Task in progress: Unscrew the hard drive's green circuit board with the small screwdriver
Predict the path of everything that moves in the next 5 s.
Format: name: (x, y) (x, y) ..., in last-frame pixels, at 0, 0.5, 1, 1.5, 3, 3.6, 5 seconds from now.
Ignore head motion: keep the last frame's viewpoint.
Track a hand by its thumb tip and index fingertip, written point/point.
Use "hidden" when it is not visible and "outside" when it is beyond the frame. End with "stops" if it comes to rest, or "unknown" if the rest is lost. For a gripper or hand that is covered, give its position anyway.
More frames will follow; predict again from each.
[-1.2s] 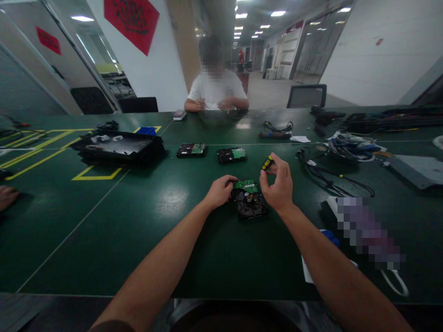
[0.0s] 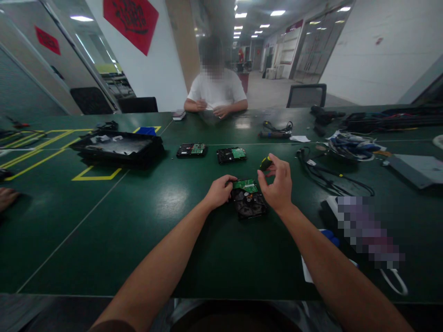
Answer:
small yellow and black screwdriver: (263, 167) (264, 167) (265, 168) (263, 166) (255, 161) (251, 159) (248, 157)
left hand: (232, 183)/(238, 179) (232, 183)/(238, 179) (233, 183)/(238, 179) (237, 182)/(239, 180) (226, 184)/(233, 183) (237, 203)/(236, 183) (237, 196)/(235, 183)
right hand: (263, 172)/(270, 153) (264, 173)/(271, 152) (262, 172)/(270, 152) (262, 171)/(270, 152) (259, 150)/(253, 152) (252, 147)/(252, 147) (252, 152)/(250, 146)

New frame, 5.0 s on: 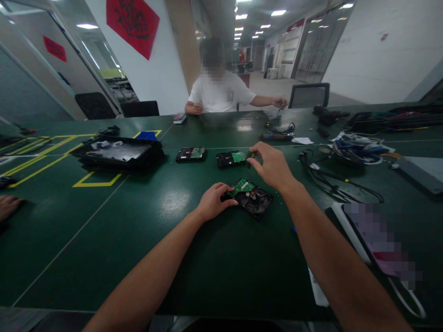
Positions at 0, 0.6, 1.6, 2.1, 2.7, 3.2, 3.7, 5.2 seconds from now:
left hand: (237, 203)/(234, 190) (232, 192)/(235, 191) stops
right hand: (251, 158)/(249, 152) (250, 153)/(251, 154) (252, 148)/(249, 155) (253, 147)/(251, 154) (256, 145)/(251, 155) (251, 148)/(250, 158) (259, 144)/(251, 158) (255, 144)/(252, 145)

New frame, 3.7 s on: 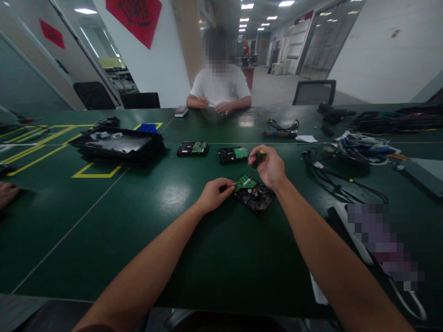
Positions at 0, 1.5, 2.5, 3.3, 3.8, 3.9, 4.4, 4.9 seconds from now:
right hand: (264, 139)/(255, 153) (261, 139)/(257, 140) (256, 142)/(250, 147) (254, 145)/(250, 148) (251, 146)/(255, 148) (253, 144)/(254, 143) (261, 140)/(255, 147) (246, 151)/(240, 148)

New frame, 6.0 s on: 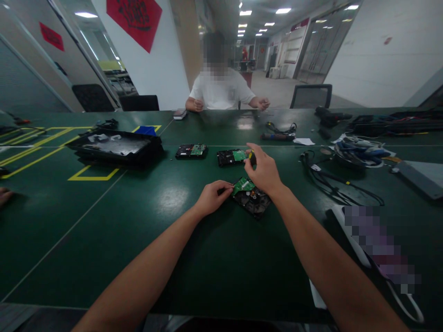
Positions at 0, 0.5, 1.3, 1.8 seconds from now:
right hand: (247, 161)/(245, 143) (249, 153)/(246, 148) (260, 144)/(250, 156) (256, 146)/(249, 154)

